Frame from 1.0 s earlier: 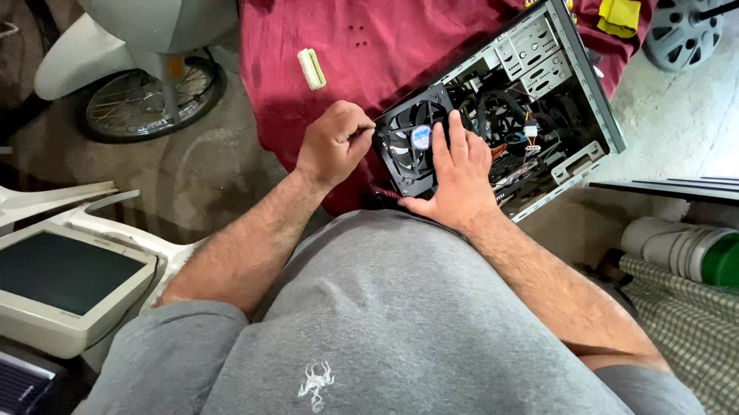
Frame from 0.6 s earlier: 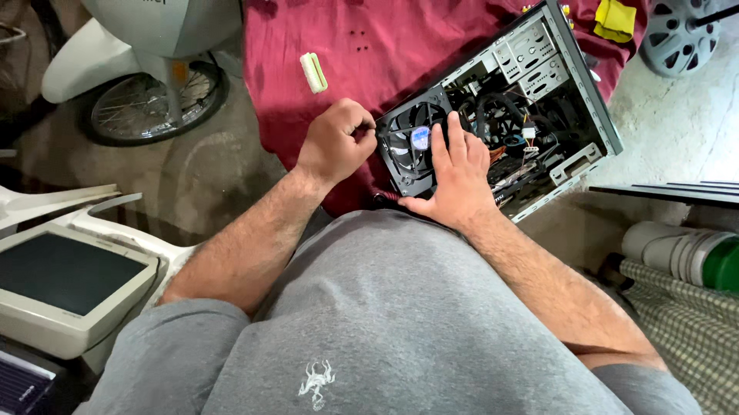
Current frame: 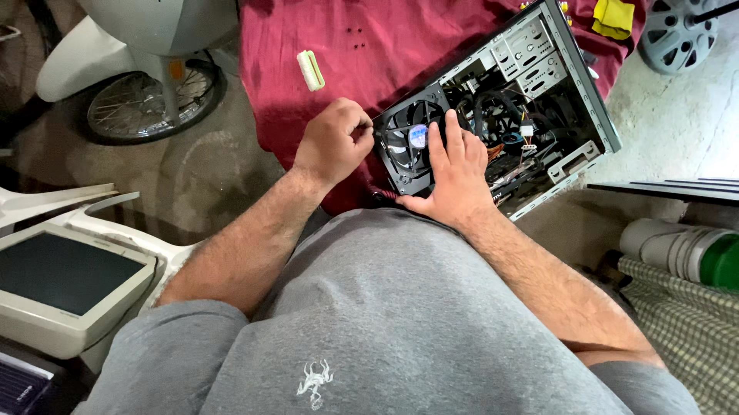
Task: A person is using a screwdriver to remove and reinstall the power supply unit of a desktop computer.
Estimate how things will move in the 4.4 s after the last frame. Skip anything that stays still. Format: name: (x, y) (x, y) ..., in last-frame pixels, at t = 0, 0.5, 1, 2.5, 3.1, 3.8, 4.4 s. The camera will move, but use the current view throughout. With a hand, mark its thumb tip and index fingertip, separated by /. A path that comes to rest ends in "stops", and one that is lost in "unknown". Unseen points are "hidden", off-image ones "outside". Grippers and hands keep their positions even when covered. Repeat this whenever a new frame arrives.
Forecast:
black power supply unit with fan: (416, 139) (416, 138) (419, 141) (400, 150) (409, 141) (424, 144) (421, 142)
yellow T-handle screwdriver: hidden hidden hidden (593, 110) (685, 109) (444, 97) (427, 99)
left hand: (369, 129)/(368, 128) (372, 142)/(371, 114) (389, 147)/(376, 114) (380, 151)/(374, 119) (377, 145)/(367, 112) (396, 144)/(381, 112) (395, 145)/(383, 112)
right hand: (400, 205)/(433, 123) (400, 204)/(434, 124) (401, 204)/(435, 124) (593, 115)/(606, 111) (643, 136)/(646, 131) (416, 110)/(413, 108) (403, 106)/(401, 105)

